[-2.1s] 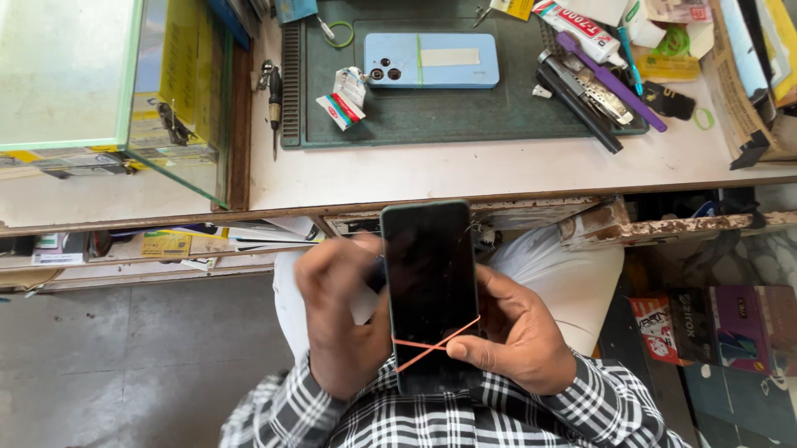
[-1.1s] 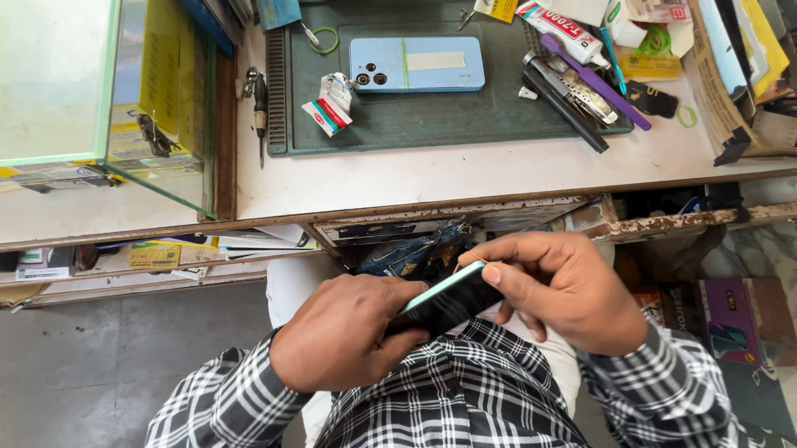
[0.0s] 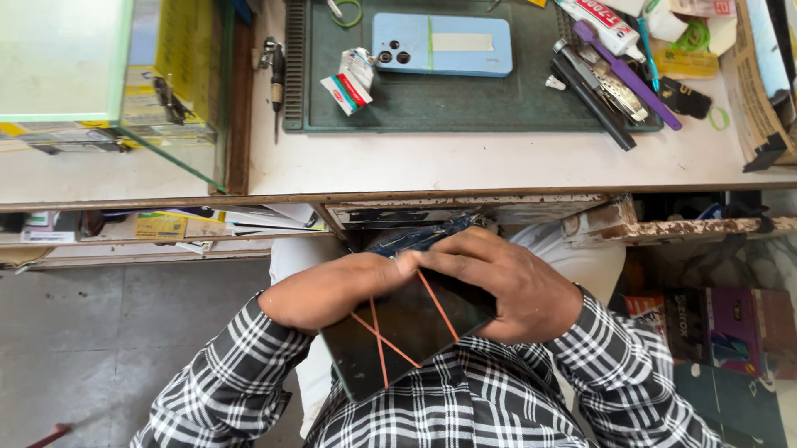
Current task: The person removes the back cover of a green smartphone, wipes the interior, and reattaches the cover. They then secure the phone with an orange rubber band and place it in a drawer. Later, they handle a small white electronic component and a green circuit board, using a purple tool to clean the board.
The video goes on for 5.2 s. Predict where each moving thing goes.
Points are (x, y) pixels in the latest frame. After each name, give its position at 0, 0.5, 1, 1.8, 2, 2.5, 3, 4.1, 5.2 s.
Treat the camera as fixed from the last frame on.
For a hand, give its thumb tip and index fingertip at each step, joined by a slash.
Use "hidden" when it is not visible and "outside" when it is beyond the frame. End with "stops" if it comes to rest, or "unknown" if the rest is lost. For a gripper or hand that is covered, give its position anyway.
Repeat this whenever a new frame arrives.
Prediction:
green smartphone: (405, 330) (440, 255) (420, 252) (423, 238) (429, 215) (421, 205) (425, 216) (436, 221) (368, 265)
orange rubber band: (405, 317) (451, 256) (418, 253) (429, 238) (437, 217) (425, 208) (433, 220) (443, 225) (370, 257)
left hand: (414, 258)/(418, 297) (401, 226)/(409, 228) (360, 228)/(370, 229) (364, 234)/(382, 218) (398, 229)/(420, 214) (423, 239)/(447, 235) (416, 248)/(441, 242) (418, 248)/(440, 245) (375, 239)/(406, 226)
right hand: (448, 325)/(418, 252) (515, 289)/(438, 273) (460, 293)/(449, 282) (492, 268)/(464, 253) (486, 259)/(466, 240) (466, 243)/(454, 210) (464, 301)/(477, 238) (457, 313)/(482, 232) (436, 323)/(437, 279)

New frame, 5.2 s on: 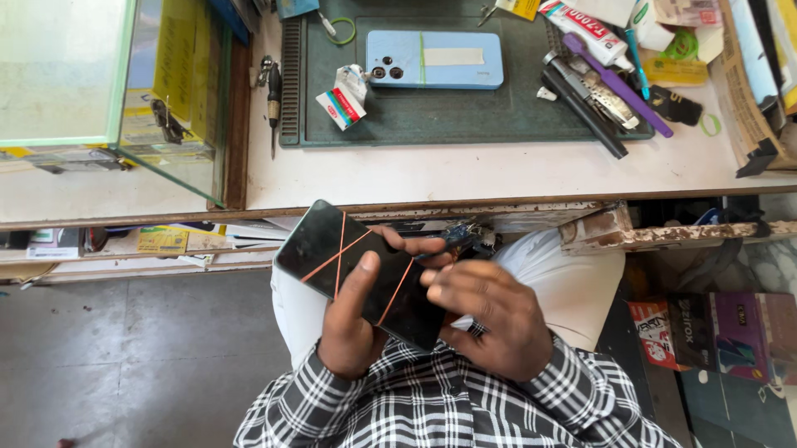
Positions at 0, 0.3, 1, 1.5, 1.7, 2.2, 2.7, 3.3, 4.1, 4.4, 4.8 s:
green smartphone: (365, 276) (383, 280) (393, 286) (385, 290) (381, 286) (384, 283) (377, 278) (377, 268) (410, 237) stops
orange rubber band: (367, 268) (400, 287) (407, 299) (413, 326) (414, 328) (415, 324) (396, 290) (374, 261) (408, 239) (411, 240) (417, 241)
left hand: (371, 250)/(402, 236) (373, 251)/(421, 245) (407, 258)/(435, 267) (383, 257)/(419, 259) (377, 268)/(412, 258) (386, 273)/(416, 257) (394, 269)/(413, 247) (382, 261)/(394, 228) (418, 267)/(407, 234) (420, 270)/(404, 238) (422, 272)/(402, 235)
right hand: (435, 332)/(434, 289) (441, 308)/(429, 278) (434, 364)/(424, 358) (455, 319)/(454, 309) (466, 314)/(472, 299) (462, 304)/(462, 293) (451, 307)/(453, 285) (447, 308)/(442, 267) (469, 295)/(465, 265) (474, 280)/(463, 269) (482, 278)/(465, 270)

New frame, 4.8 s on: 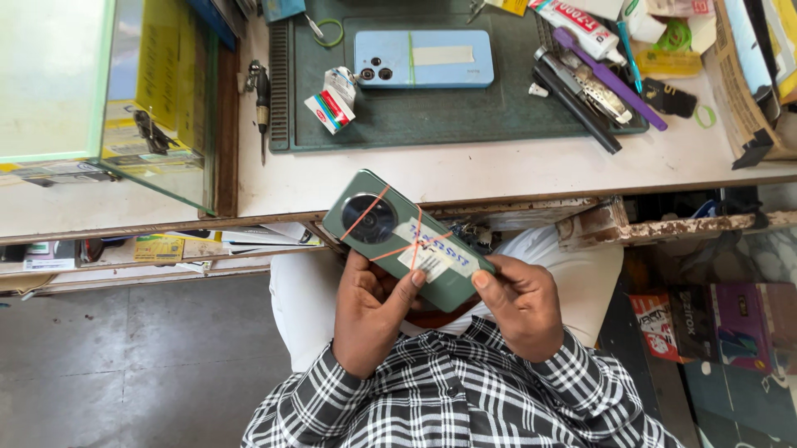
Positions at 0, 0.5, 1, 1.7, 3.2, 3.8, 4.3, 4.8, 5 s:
green smartphone: (408, 241) (409, 258) (383, 286) (433, 289) (761, 258) (770, 263) stops
orange rubber band: (413, 243) (411, 255) (378, 264) (426, 290) hidden hidden hidden hidden hidden
light blue smartphone: (423, 59) (423, 59) (423, 59) (423, 59) (423, 59) (425, 64) (502, 96) (534, 277) (559, 286)
worn wooden drawer: (707, 218) (707, 218) (714, 214) (716, 239) (727, 271) stops
left hand: (419, 274)/(398, 237) (431, 289)/(406, 230) (417, 317)/(399, 211) (416, 272)/(436, 256) (408, 202)/(405, 183) (412, 103)/(402, 34) (464, 139)/(500, 45) (497, 306)/(559, 232) (513, 309)/(584, 233)
right hand: (479, 278)/(463, 270) (447, 304)/(443, 274) (569, 230)/(591, 217) (599, 277)/(624, 277) (733, 247)/(766, 234) (608, 290)/(622, 261) (587, 282)/(611, 241) (520, 328)/(569, 238) (543, 327)/(591, 251)

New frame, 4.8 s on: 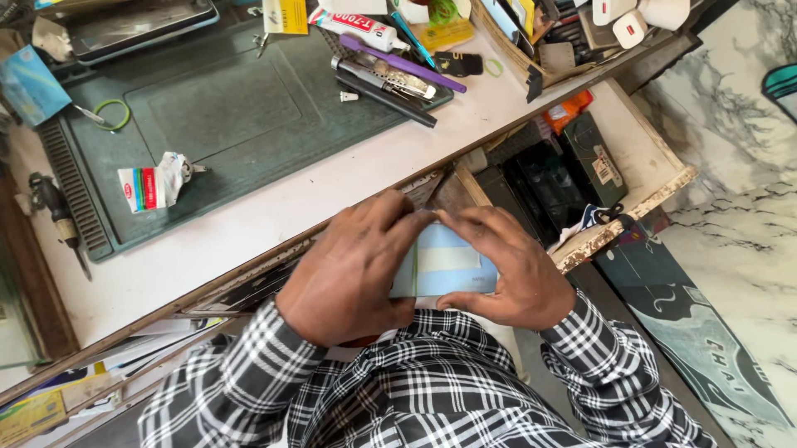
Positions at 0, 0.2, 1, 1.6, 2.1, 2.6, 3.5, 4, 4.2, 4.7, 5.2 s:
light blue smartphone: (423, 261) (447, 259) (598, 155) (601, 152) hidden hidden hidden hidden hidden hidden hidden
worn wooden drawer: (573, 177) (573, 177) (573, 177) (570, 183) (537, 154) (532, 148) stops
crumpled glue tube: (154, 184) (154, 184) (154, 184) (154, 184) (154, 184) (190, 210) (212, 219) stops
small white glue cap: (349, 96) (349, 96) (349, 96) (349, 96) (349, 96) (352, 104) (263, 177) (262, 186) (261, 187) (258, 191) (255, 194)
left hand: (408, 302)/(426, 212) (423, 296)/(445, 204) (241, 242)/(241, 231) (199, 245)/(176, 223) (228, 198)/(152, 136) (232, 206)/(200, 165) (250, 211)/(232, 185) (248, 210)/(234, 191) stops
right hand: (441, 309)/(443, 211) (460, 297)/(465, 214) (589, 165)/(630, 141) (651, 221)/(664, 184) (576, 123)/(629, 98) (365, 103)/(358, 92) (291, 185)/(282, 165) (289, 193)/(283, 179) (288, 193)/(282, 180) (286, 197)/(280, 186) (286, 202)/(274, 188)

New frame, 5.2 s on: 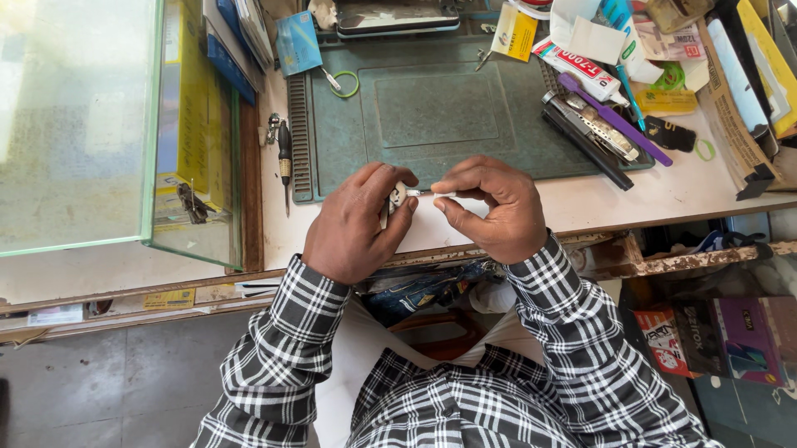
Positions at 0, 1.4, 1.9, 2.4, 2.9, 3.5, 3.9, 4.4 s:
right hand: (441, 203)/(437, 188) (441, 199)/(439, 185) (443, 202)/(446, 187) (440, 204)/(443, 189) (442, 200)/(441, 185) (442, 207)/(445, 188) (453, 203)/(455, 184) (453, 206)/(454, 186)

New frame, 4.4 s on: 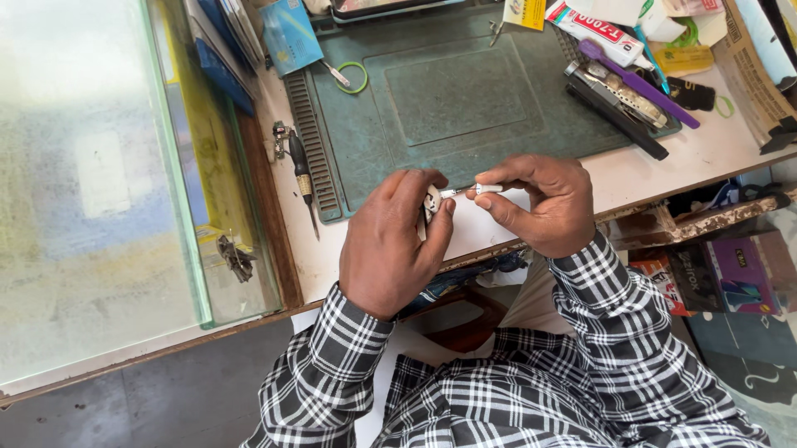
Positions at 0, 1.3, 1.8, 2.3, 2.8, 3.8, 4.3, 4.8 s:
crumpled glue tube: (430, 203) (427, 203) (425, 203) (426, 202) (422, 203) (439, 217) stops
small white glue cap: (488, 188) (473, 191) (473, 189) (474, 188) (470, 190) (455, 208) (451, 211) (446, 205)
left hand: (449, 202)/(440, 180) (447, 203)/(438, 182) (445, 204)/(436, 185) (445, 203)/(436, 184) (443, 205)/(434, 184) (435, 235)/(452, 162) (435, 236)/(452, 161) (432, 237)/(448, 156)
right hand: (482, 199)/(481, 178) (468, 201)/(467, 180) (466, 202)/(465, 182) (468, 200)/(464, 180) (465, 199)/(462, 181) (449, 213)/(456, 208) (444, 208)/(446, 203) (440, 209)/(448, 205)

